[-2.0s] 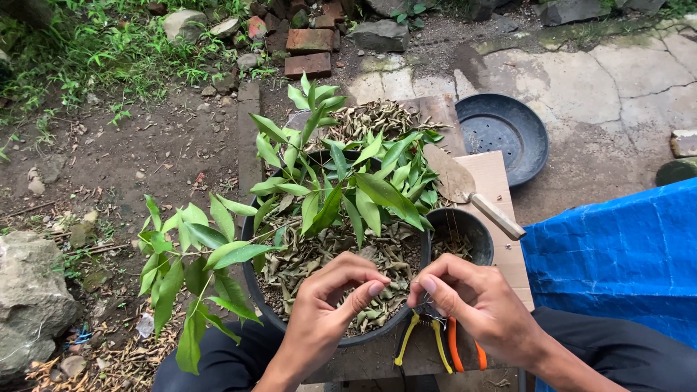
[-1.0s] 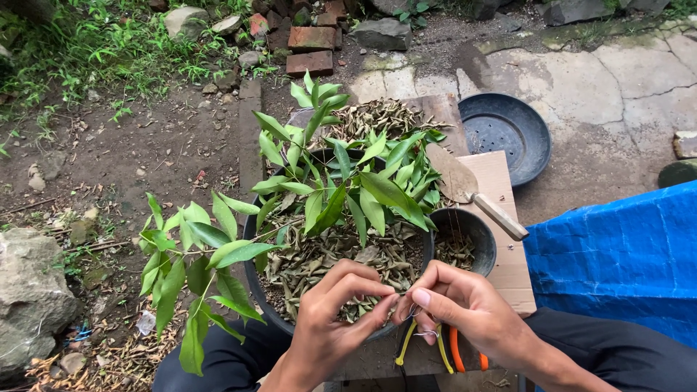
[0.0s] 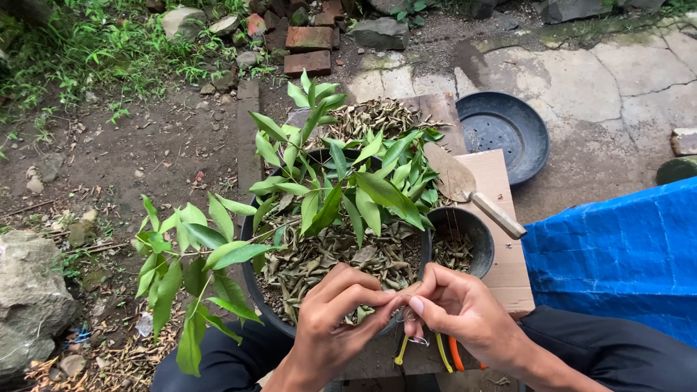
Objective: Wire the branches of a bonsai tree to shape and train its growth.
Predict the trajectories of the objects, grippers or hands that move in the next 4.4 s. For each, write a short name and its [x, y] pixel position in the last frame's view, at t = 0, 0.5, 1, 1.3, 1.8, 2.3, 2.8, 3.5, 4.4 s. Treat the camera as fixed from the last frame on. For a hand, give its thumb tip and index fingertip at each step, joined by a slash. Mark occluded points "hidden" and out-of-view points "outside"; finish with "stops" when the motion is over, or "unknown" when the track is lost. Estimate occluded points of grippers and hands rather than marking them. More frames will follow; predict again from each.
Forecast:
thin silver bonsai wire: [404, 306] [405, 304] [409, 309] [399, 302] [400, 294] [403, 316] [396, 312] [391, 286] [399, 291]
left hand: [401, 303]/[389, 299] [384, 295]/[385, 290] [400, 314]/[403, 302] [388, 300]/[391, 291] [394, 303]/[395, 288] [402, 323]/[415, 309] [394, 309]/[403, 307] [383, 288]/[388, 286] [390, 294]/[389, 291]
right hand: [412, 305]/[427, 308] [414, 308]/[429, 314] [411, 314]/[411, 321] [409, 312]/[404, 314] [399, 306]/[401, 302] [404, 323]/[407, 346] [404, 325]/[415, 335] [410, 294]/[390, 281] [412, 296]/[408, 281]

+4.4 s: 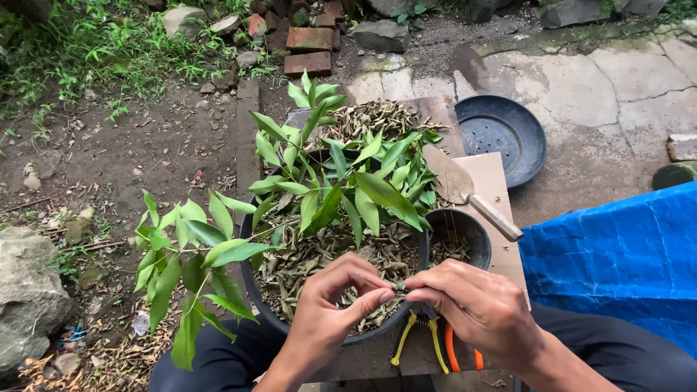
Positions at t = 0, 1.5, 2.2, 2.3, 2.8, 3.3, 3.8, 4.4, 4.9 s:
left hand: [390, 294]/[389, 291] [389, 290]/[392, 298] [390, 293]/[384, 300] [393, 294]/[384, 301] [393, 294]/[383, 304] [380, 284]/[381, 296] [383, 287]/[382, 293] [389, 292]/[373, 295] [387, 298]/[384, 284]
right hand: [412, 296]/[408, 281] [420, 293]/[414, 289] [407, 299]/[407, 289] [408, 296]/[408, 288] [407, 297]/[411, 292] [409, 292]/[396, 286] [417, 289]/[395, 290] [411, 294]/[392, 292] [415, 296]/[396, 282]

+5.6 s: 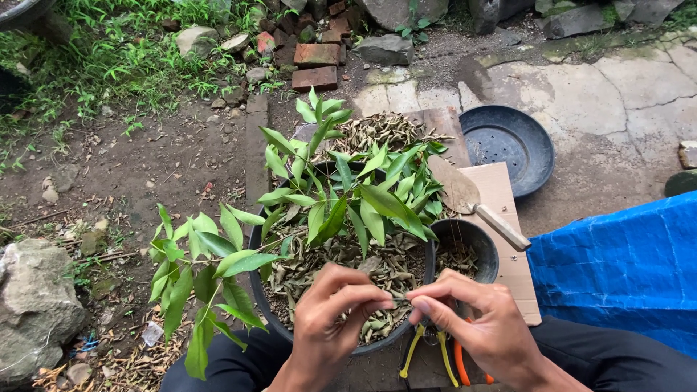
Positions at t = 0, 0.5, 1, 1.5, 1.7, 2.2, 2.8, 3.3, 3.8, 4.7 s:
thin silver bonsai wire: [401, 299] [405, 302] [406, 283] [404, 285] [406, 286] [407, 301] [400, 284] [399, 293] [401, 298] [396, 298]
left hand: [386, 300]/[388, 293] [393, 301]/[381, 295] [381, 292]/[374, 283] [381, 291]/[369, 282] [384, 293]/[378, 286] [398, 308]/[395, 298] [371, 287]/[367, 280] [389, 293]/[377, 292] [393, 305]/[381, 293] [388, 300]/[381, 291]
right hand: [420, 304]/[405, 300] [418, 307]/[421, 314] [427, 288]/[426, 303] [426, 291]/[424, 303] [427, 286]/[426, 300] [418, 301]/[410, 305] [427, 286]/[411, 290] [419, 295]/[400, 298] [422, 292]/[400, 297] [413, 308]/[401, 310]

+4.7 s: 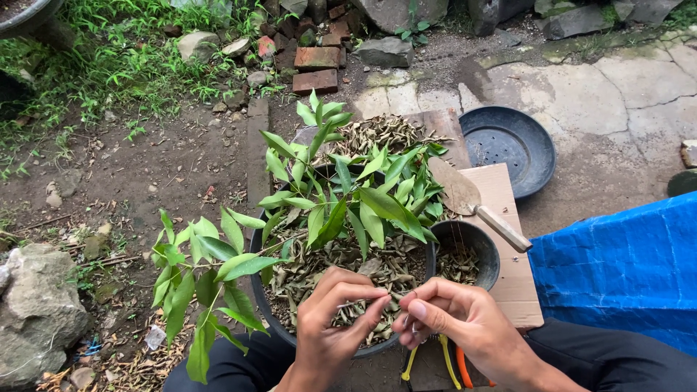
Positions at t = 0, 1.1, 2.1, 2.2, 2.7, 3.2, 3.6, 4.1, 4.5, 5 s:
thin silver bonsai wire: [396, 298] [392, 318] [388, 315] [389, 315] [394, 308] [400, 305] [404, 300] stops
left hand: [389, 300]/[381, 292] [394, 316]/[399, 302] [389, 313]/[401, 311] [388, 311]/[398, 312] [379, 299]/[392, 305] [405, 312]/[403, 307] [401, 303]/[401, 306] stops
right hand: [413, 308]/[402, 310] [406, 324]/[404, 324] [414, 328]/[407, 325] [414, 329]/[407, 326] [417, 323]/[410, 320] [417, 317]/[409, 305] [417, 313]/[406, 300] [420, 314]/[417, 302] [430, 319]/[415, 300] [432, 326]/[410, 303]

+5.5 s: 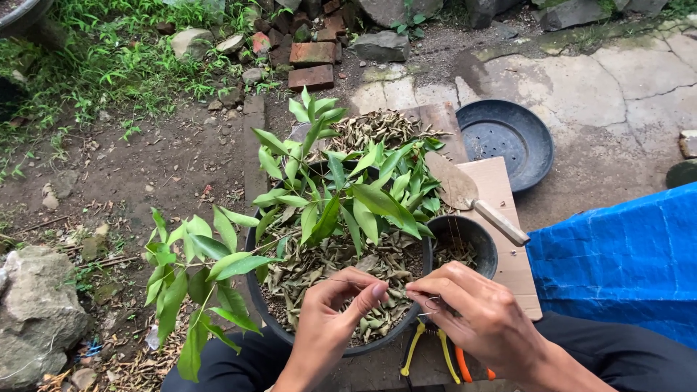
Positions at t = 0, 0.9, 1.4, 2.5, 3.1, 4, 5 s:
thin silver bonsai wire: [399, 290] [398, 294] [394, 293] [392, 297] [391, 299] [393, 293] [393, 306]
left hand: [384, 287]/[389, 293] [390, 302]/[388, 294] [382, 299]/[384, 298] [369, 297]/[371, 291] [370, 302]/[364, 296] [352, 285]/[365, 287] [376, 306]/[380, 306]
right hand: [417, 305]/[410, 288] [413, 304]/[412, 294] [415, 314]/[404, 296] [418, 317]/[402, 299] [419, 321]/[405, 302] [422, 310]/[409, 294] [421, 315]/[401, 303]

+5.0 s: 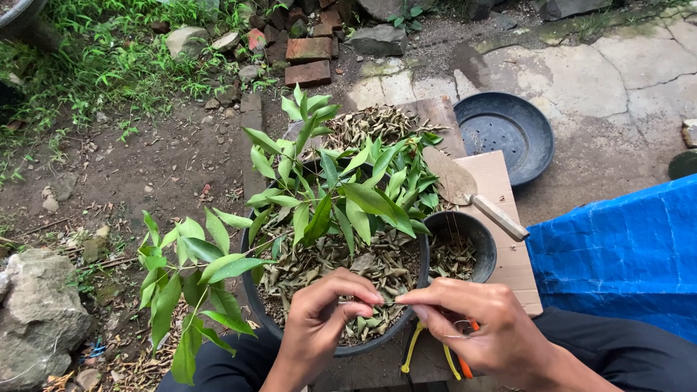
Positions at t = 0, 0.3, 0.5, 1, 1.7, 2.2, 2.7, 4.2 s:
thin silver bonsai wire: [390, 304] [390, 309] [386, 311] [390, 316] stops
left hand: [372, 304]/[377, 304] [375, 309]/[380, 311] [375, 308]/[378, 310] [383, 321]/[381, 315] [375, 316]/[372, 317] [370, 320]/[359, 310] [383, 322]/[371, 314] [391, 320]/[389, 319]
right hand: [418, 312]/[398, 301] [418, 319]/[397, 305] [418, 321]/[392, 310] [416, 322]/[400, 312] [419, 324]/[404, 314] [418, 321]/[401, 313] [414, 325]/[397, 315] [420, 327]/[402, 314]

